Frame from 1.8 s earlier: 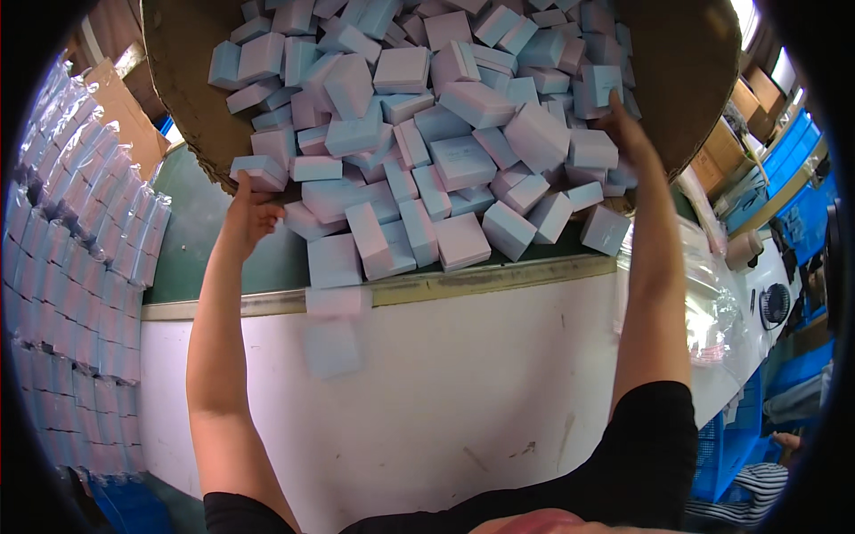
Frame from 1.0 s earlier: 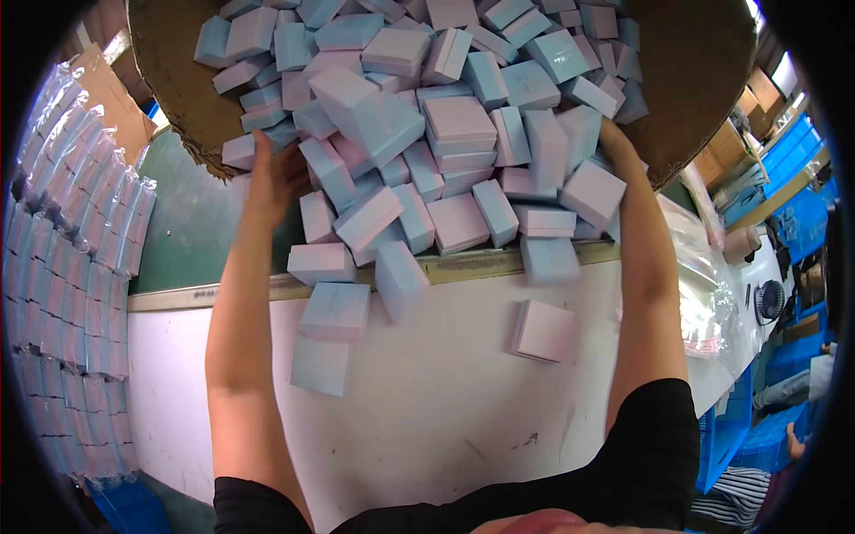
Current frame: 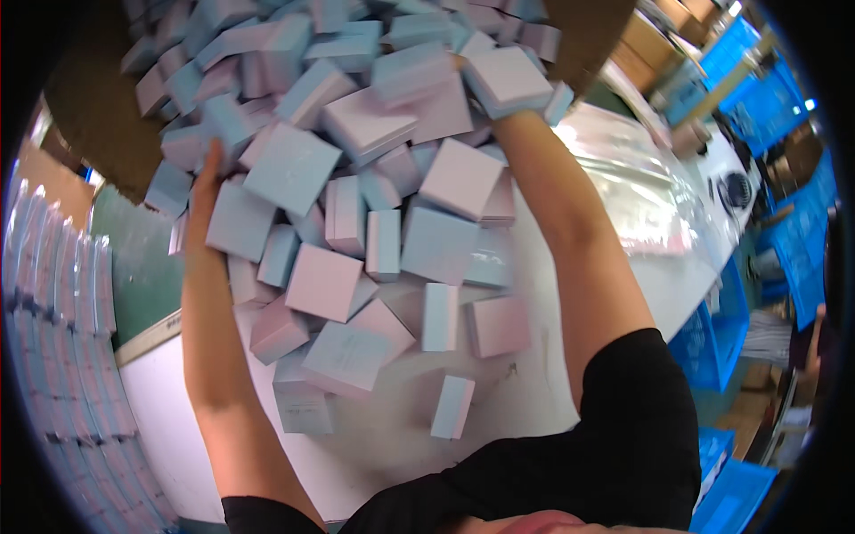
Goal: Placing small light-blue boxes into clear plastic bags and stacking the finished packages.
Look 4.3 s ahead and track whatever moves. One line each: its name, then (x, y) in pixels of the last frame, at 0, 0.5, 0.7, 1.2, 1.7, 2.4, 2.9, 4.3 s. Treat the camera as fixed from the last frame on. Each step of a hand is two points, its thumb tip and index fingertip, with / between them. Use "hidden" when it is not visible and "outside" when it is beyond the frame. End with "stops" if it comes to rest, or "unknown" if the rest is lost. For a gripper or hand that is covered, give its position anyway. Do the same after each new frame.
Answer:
clear plastic bag: (628, 194) (628, 194) (628, 194) (626, 205) (667, 330) (243, 487) (254, 500) (243, 519)
heap of blue and pink boxes: (361, 200) (358, 204) (486, 220) (493, 173) (276, 503) stops
left hand: (214, 144)/(247, 145) (140, 228)/(137, 194) (432, 408)/(412, 382) (498, 348)/(517, 309) (462, 382)/(470, 324) (237, 496)/(208, 514) (245, 454)/(248, 459) (274, 510)/(264, 501)
right hand: (425, 61)/(418, 48) (362, 124)/(365, 78) (478, 83)/(475, 65) (567, 197)/(573, 188) (509, 348)/(503, 329) (317, 483)/(288, 463) (343, 484)/(315, 462) (426, 362)/(369, 328)

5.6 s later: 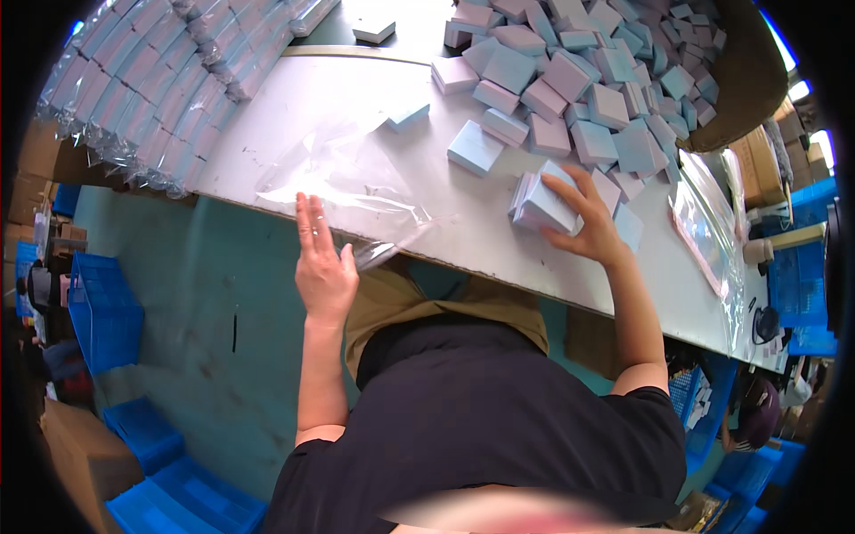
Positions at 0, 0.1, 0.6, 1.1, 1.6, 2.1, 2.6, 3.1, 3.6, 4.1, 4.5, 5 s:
clear plastic bag: (345, 190) (354, 195) (330, 225) (331, 193) (343, 174) (349, 175) (327, 185) (342, 171) (342, 171) (326, 168) (334, 162) (358, 156)
small blue and pink box: (550, 198) (483, 276) (300, 202) (324, 138) (326, 118) (326, 118) (326, 118) hidden hidden hidden hidden hidden
small blue and pink box: (505, 127) (505, 127) (505, 127) (505, 127) (503, 127) (540, 199) (310, 177) (309, 122) stops
small blue and pink box: (474, 147) (474, 147) (474, 147) (474, 147) (474, 147) (474, 147) (474, 147) (459, 157) (474, 106) (278, 190) (282, 148) (282, 148)
left hand: (347, 248)/(315, 198) (354, 256)/(338, 198) (379, 293)/(370, 218) (357, 293)/(340, 219) (341, 271)/(349, 222) (337, 267)/(333, 212) (375, 275)/(351, 208) (339, 271)/(354, 230) (335, 274)/(331, 226) (349, 274)/(331, 211) (338, 272)/(339, 218) (341, 264)/(346, 218)
right hand: (553, 235)/(550, 177) (506, 284)/(473, 224) (330, 214)/(306, 170) (326, 153)/(309, 119) (499, 129)/(516, 120) (546, 231)/(540, 170) (330, 200)/(313, 151) (440, 206)/(442, 169) (489, 137)/(482, 83) (305, 217)/(286, 168) (377, 226)/(357, 189) (561, 130)/(600, 101)

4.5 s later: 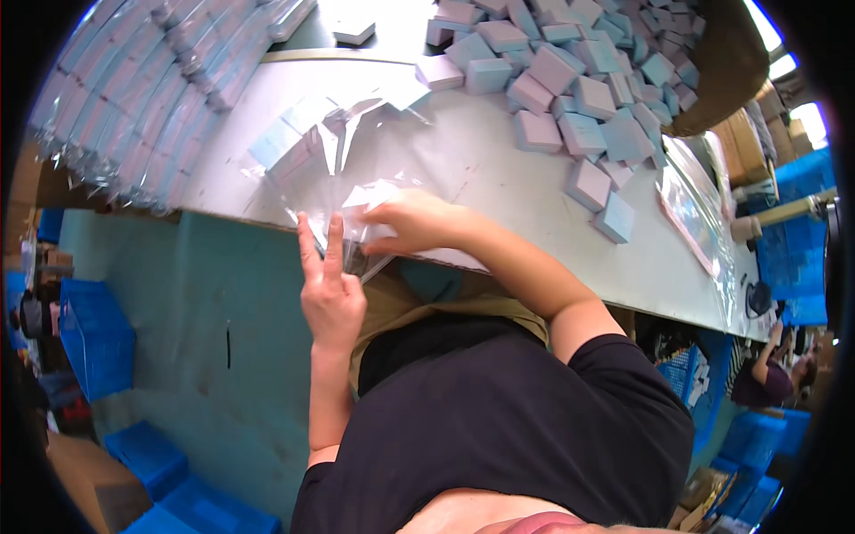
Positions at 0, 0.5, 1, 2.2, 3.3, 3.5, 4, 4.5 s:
clear plastic bag: (334, 160) (359, 154) (342, 157) (357, 163) (321, 160) (332, 161) (319, 163) (305, 171)
small blue and pink box: (581, 133) (577, 120) (472, 224) (369, 123) hidden hidden hidden hidden
small blue and pink box: hidden hidden hidden (528, 82) (336, 135) stops
small blue and pink box: (403, 92) (403, 92) (403, 92) (403, 92) (403, 92) (403, 92) (423, 56) (335, 216)
left hand: (341, 275)/(342, 218) (343, 267)/(348, 218) (361, 271)/(341, 207) (358, 278)/(372, 232) (348, 283)/(323, 218) (343, 283)/(334, 216) (337, 287)/(320, 229) (333, 276)/(287, 218)
right hand: (377, 227)/(356, 188) (558, 126)/(597, 97) (492, 230)/(462, 174) (523, 95)/(535, 62) (369, 211)/(350, 164) (421, 109)/(420, 99) (422, 90)/(435, 53) (368, 251)/(335, 198)

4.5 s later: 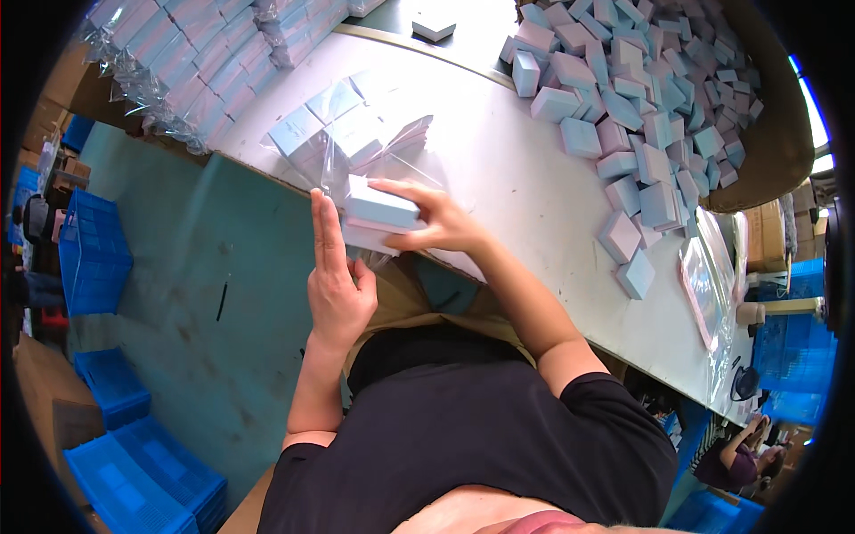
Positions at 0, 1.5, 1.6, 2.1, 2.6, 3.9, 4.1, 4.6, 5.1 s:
clear plastic bag: (354, 154) (401, 149) (392, 149) (393, 157) (394, 156) (395, 170) (396, 165) (396, 168) (383, 147)
small blue and pink box: (382, 206) (356, 158) (356, 158) (356, 158) (356, 158) (356, 158) (356, 158) (356, 158) hidden
small blue and pink box: (580, 138) (610, 159) (509, 243) (450, 144) (450, 144) (450, 144) (450, 144) (450, 144) hidden
small blue and pink box: (619, 236) (619, 236) (619, 236) (619, 236) (583, 217) (408, 168) (408, 168) (408, 168) hidden
small blue and pink box: hidden hidden hidden hidden hidden (618, 225) (589, 240) (586, 245) (384, 226)
left hand: (355, 263)/(326, 195) (378, 268)/(384, 206) (379, 267)/(375, 200) (376, 266)/(383, 199) (381, 266)/(390, 200) (387, 270)/(401, 221) (386, 258)/(395, 214) (381, 273)/(387, 221) (365, 271)/(351, 212)
right hand: (396, 246)/(375, 186) (606, 196)/(613, 143) (530, 274)/(499, 215) (475, 194)/(493, 151) (564, 234)/(595, 196) (602, 217)/(634, 221) (576, 243)/(610, 229) (582, 266)/(610, 231) (394, 253)/(373, 203)

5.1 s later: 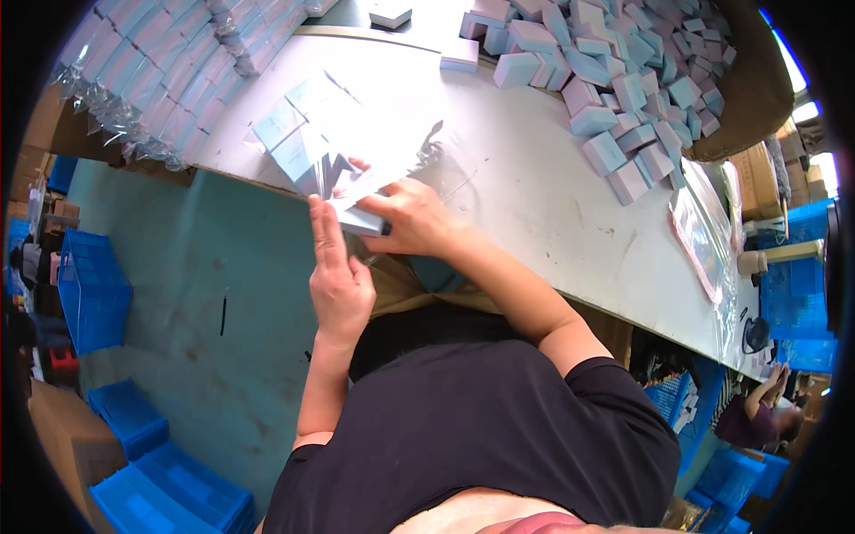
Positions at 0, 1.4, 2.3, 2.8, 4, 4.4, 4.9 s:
clear plastic bag: (347, 133) (353, 148) (344, 152) (344, 143) (361, 178) hidden outside
left hand: (347, 258)/(323, 200) (314, 229)/(327, 252) (303, 240)/(319, 220) (265, 211)/(268, 187) (308, 245)/(311, 225) unknown
right hand: (374, 238)/(346, 189) (386, 286)/(385, 273) (462, 177)/(437, 177) (444, 126)/(433, 120) (494, 158)/(489, 144) (504, 157)/(497, 153) (514, 173)/(511, 160)

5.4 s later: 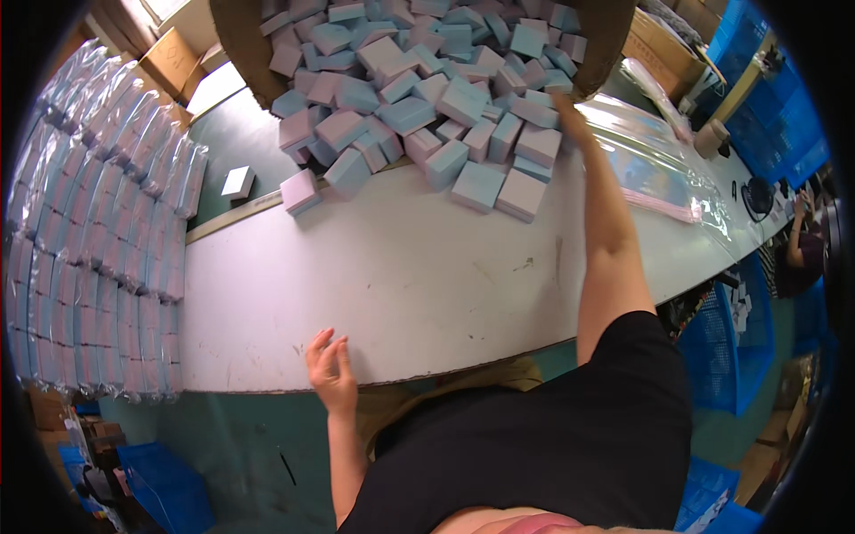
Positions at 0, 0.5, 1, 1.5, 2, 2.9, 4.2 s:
clear plastic bag: (648, 174) (655, 176) (659, 164) (349, 296) (326, 296) (298, 328) (308, 319)
left hand: (346, 346)/(346, 339) (347, 340)/(346, 329) (343, 337)/(340, 326) (294, 326)/(263, 312) (327, 338)/(314, 324) (340, 322)/(330, 326) (337, 354)/(311, 332)
right hand: (555, 95)/(553, 88) (589, 142)/(598, 132) (621, 128)/(621, 130) (360, 354)/(355, 334) (343, 348)/(329, 322) (380, 362)/(361, 337) (494, 202)/(505, 169)

